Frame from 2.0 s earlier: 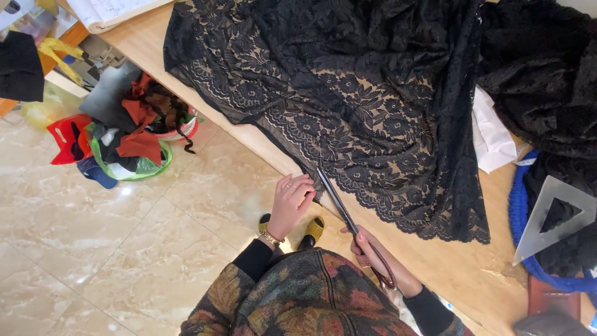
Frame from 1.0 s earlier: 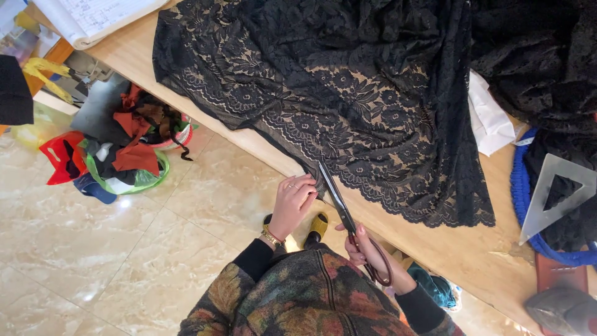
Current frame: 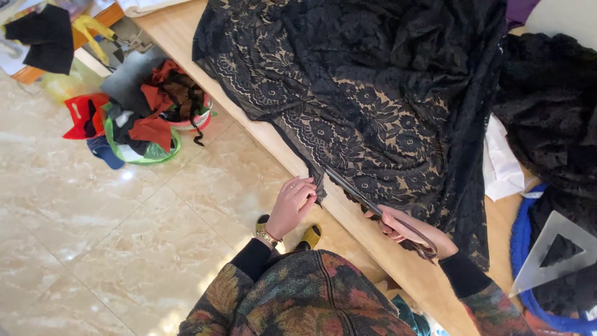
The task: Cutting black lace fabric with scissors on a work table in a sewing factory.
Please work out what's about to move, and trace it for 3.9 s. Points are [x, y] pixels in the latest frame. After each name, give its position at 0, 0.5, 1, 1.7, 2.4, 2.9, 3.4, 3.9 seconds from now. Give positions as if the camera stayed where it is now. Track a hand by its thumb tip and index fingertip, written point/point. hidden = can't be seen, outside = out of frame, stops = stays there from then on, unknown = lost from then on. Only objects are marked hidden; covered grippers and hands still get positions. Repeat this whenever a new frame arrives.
large tailor's scissors: [378, 211] [385, 200] [379, 200] [369, 213] [355, 225] [338, 223] [330, 221] [328, 220]
left hand: [316, 197]/[313, 197] [317, 195]/[312, 197] [317, 195]/[312, 197] [312, 193]/[308, 197] [302, 191]/[301, 195] stops
right hand: [382, 211]/[371, 222] [385, 205]/[372, 205] [380, 202]/[367, 207] [373, 205]/[356, 213] [363, 215]/[341, 229] [345, 216]/[326, 224] [329, 223]/[317, 227] [333, 214]/[320, 235]

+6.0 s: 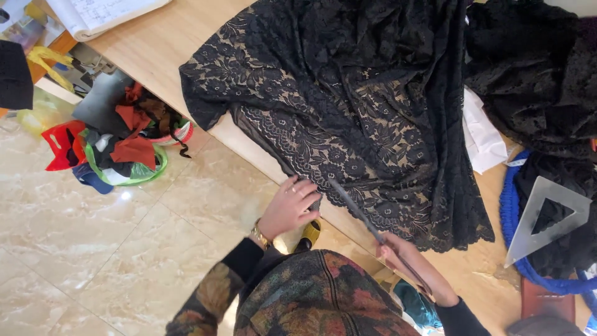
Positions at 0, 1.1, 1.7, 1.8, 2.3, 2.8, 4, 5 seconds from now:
large tailor's scissors: [378, 236] [386, 241] [377, 230] [378, 228] [372, 233] [361, 234] [348, 241] [328, 243]
left hand: [319, 206]/[319, 193] [321, 201]/[320, 182] [319, 206]/[318, 173] [319, 206]/[318, 173] [317, 202]/[317, 168] [317, 202]/[316, 167] [307, 188]/[308, 171] [303, 191]/[296, 173]
right hand: [379, 248]/[376, 254] [393, 246]/[389, 257] [380, 235]/[380, 241] [380, 233]/[373, 235] [376, 237]/[371, 249] [363, 238]/[346, 228] [355, 241]/[335, 250] [328, 247]/[314, 250]

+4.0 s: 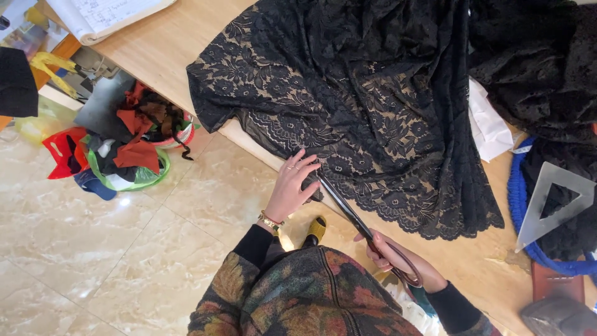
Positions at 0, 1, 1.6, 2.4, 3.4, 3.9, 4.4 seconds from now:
large tailor's scissors: [367, 233] [346, 236] [346, 235] [368, 218] [376, 190] [392, 191] [399, 205]
left hand: [322, 183]/[322, 166] [318, 186]/[310, 169] [317, 186]/[309, 175] [319, 189]/[306, 180] [320, 188]/[307, 180] [311, 174]/[307, 172] [320, 178]/[308, 162]
right hand: [374, 233]/[353, 243] [347, 240]/[332, 243] [348, 239]/[332, 243] [371, 216]/[368, 234] [379, 193]/[366, 191] [394, 196]/[384, 202] [404, 211]/[390, 214]

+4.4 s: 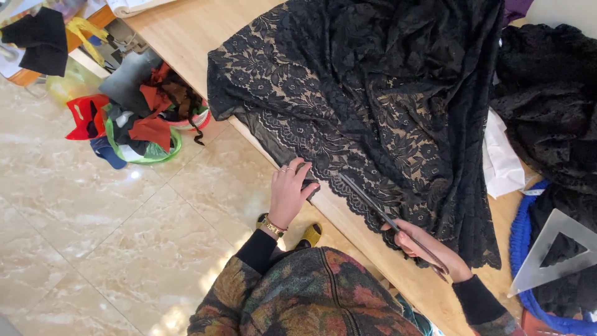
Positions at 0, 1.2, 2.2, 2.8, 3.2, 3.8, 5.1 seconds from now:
large tailor's scissors: [392, 224] [364, 231] [340, 232] [331, 234] [329, 234] [352, 224] [360, 200]
left hand: [318, 183]/[309, 165] [313, 185]/[308, 167] [313, 187]/[302, 175] [310, 190]/[300, 176] [309, 191]/[301, 175] [302, 179]/[298, 171] [299, 181]/[291, 162]
right hand: [396, 231]/[381, 232] [368, 235]/[364, 218] [342, 235]/[324, 237] [336, 236]/[315, 237] [329, 237]/[315, 237] [354, 222]/[340, 235] [362, 202]/[351, 207]

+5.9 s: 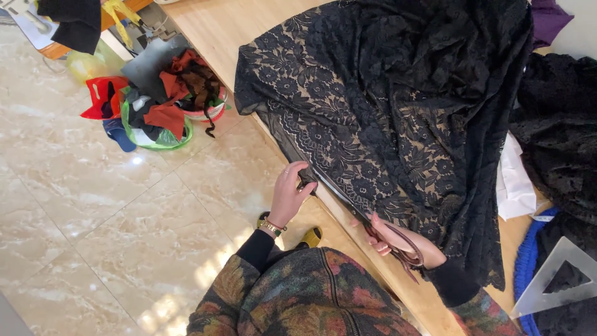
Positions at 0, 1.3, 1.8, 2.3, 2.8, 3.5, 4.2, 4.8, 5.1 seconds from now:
large tailor's scissors: [368, 219] [333, 221] [329, 221] [369, 199] [430, 225] [427, 249] [404, 275] [408, 258] [405, 255]
black floral lace fabric: [396, 123] [394, 126] [392, 124] [393, 128] [409, 134] [420, 139] [419, 146] stops
left hand: [316, 185]/[308, 167] [308, 179]/[309, 179] [308, 180]/[309, 179] [305, 171]/[303, 167] [320, 138]/[310, 115] [344, 127]/[341, 106] [345, 214]/[344, 211] stops
right hand: [372, 212]/[353, 222] [335, 225]/[317, 226] [332, 225]/[315, 229] [354, 218]/[372, 216] [416, 238]/[428, 243] [409, 262]/[428, 259] [411, 283]/[396, 294] [413, 260]/[405, 277] [405, 262]/[402, 267]

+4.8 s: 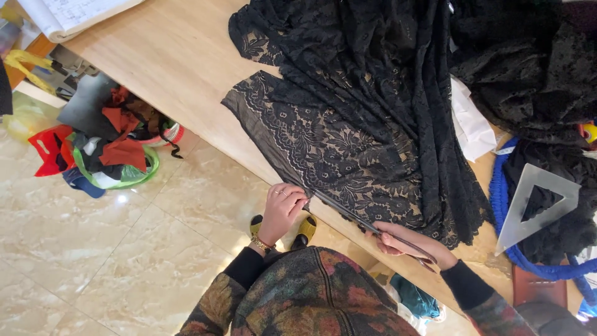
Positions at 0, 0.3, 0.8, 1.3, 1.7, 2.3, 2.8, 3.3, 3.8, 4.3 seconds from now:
large tailor's scissors: [374, 230] [376, 226] [375, 228] [361, 236] [346, 242] [337, 244] [323, 244] [313, 245] [316, 245] [336, 234]
right hand: [377, 231]/[377, 248] [376, 233]/[376, 237] [373, 234]/[370, 238] [365, 239]/[367, 241] [347, 247]/[333, 249] [338, 250]/[325, 254] [324, 249]/[310, 253] [319, 249]/[300, 253] [321, 245]/[303, 250] [338, 239]/[325, 245]

